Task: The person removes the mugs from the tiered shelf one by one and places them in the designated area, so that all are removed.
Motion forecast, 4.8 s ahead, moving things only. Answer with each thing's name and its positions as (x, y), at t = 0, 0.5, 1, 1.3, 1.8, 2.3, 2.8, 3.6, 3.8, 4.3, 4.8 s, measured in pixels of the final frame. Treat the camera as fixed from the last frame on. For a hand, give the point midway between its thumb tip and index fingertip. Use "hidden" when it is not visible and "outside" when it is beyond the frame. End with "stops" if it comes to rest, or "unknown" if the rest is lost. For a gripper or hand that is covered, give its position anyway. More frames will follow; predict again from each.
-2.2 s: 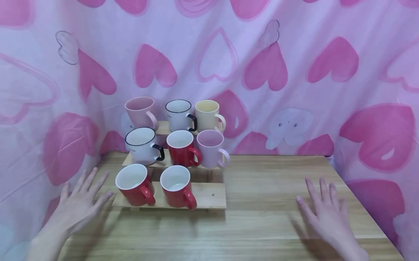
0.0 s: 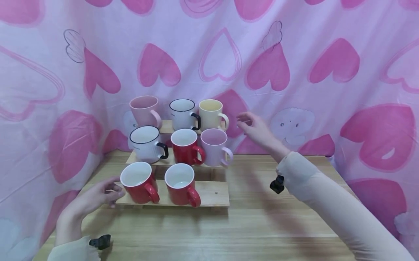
pale yellow mug: (211, 115) (211, 115) (210, 114) (210, 115) (214, 114) (229, 109) (243, 117) (254, 144) (253, 149) (247, 152) (247, 155)
right hand: (237, 119) (226, 116) (221, 117) (221, 117) (227, 115) (243, 110) (257, 121) (259, 151) (258, 156) (252, 160) (251, 161)

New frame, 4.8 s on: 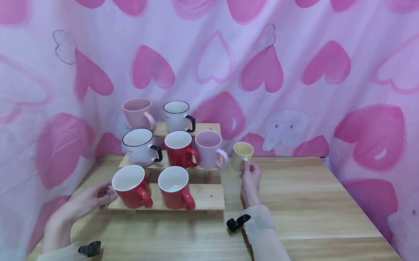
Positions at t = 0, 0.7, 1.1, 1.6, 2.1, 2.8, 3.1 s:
right hand: (246, 163) (253, 161) (262, 159) (255, 150) (229, 136) (195, 122) (192, 119)

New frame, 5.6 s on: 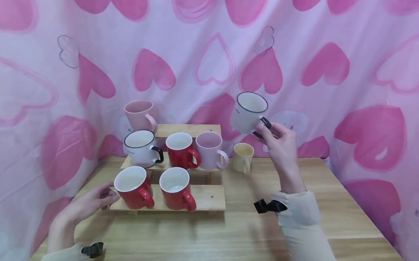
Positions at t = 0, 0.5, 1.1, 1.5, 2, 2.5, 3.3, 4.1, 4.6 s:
white mug with black rim and handle: (249, 112) (267, 130) (272, 141) (267, 149) (265, 155) stops
right hand: (259, 126) (277, 142) (278, 153) (273, 159) (270, 165) (269, 167) (269, 171) (273, 165) (284, 152)

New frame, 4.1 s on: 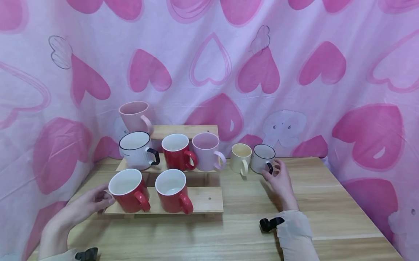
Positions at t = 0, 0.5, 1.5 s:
right hand: (271, 166) (282, 152) (224, 152)

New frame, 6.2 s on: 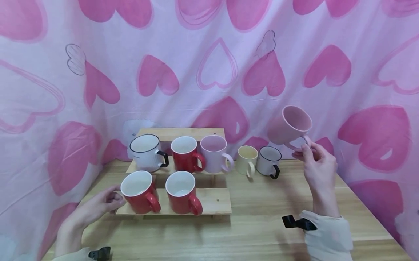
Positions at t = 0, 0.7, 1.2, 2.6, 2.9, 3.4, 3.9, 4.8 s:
dusty pink mug: (290, 126) (300, 138) (302, 147) (293, 160) stops
right hand: (304, 143) (313, 153) (312, 162) (300, 172) (306, 167) (303, 150) (264, 149) (226, 162)

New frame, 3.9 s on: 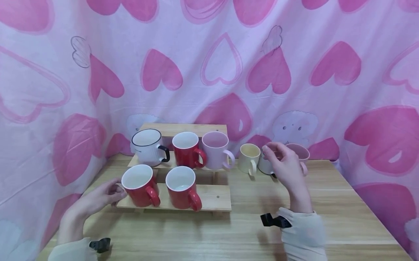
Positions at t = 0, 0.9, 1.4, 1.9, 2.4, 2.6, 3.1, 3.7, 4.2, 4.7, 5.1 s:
light lilac mug: (215, 149) (215, 149) (215, 150) (219, 149) (236, 139) (243, 136) (262, 132) (285, 133) (305, 136) (317, 134) (325, 136)
right hand: (265, 148) (227, 159) (227, 161) (232, 157) (249, 147) (256, 145) (275, 145) (296, 146) (316, 147) (328, 145) (337, 145)

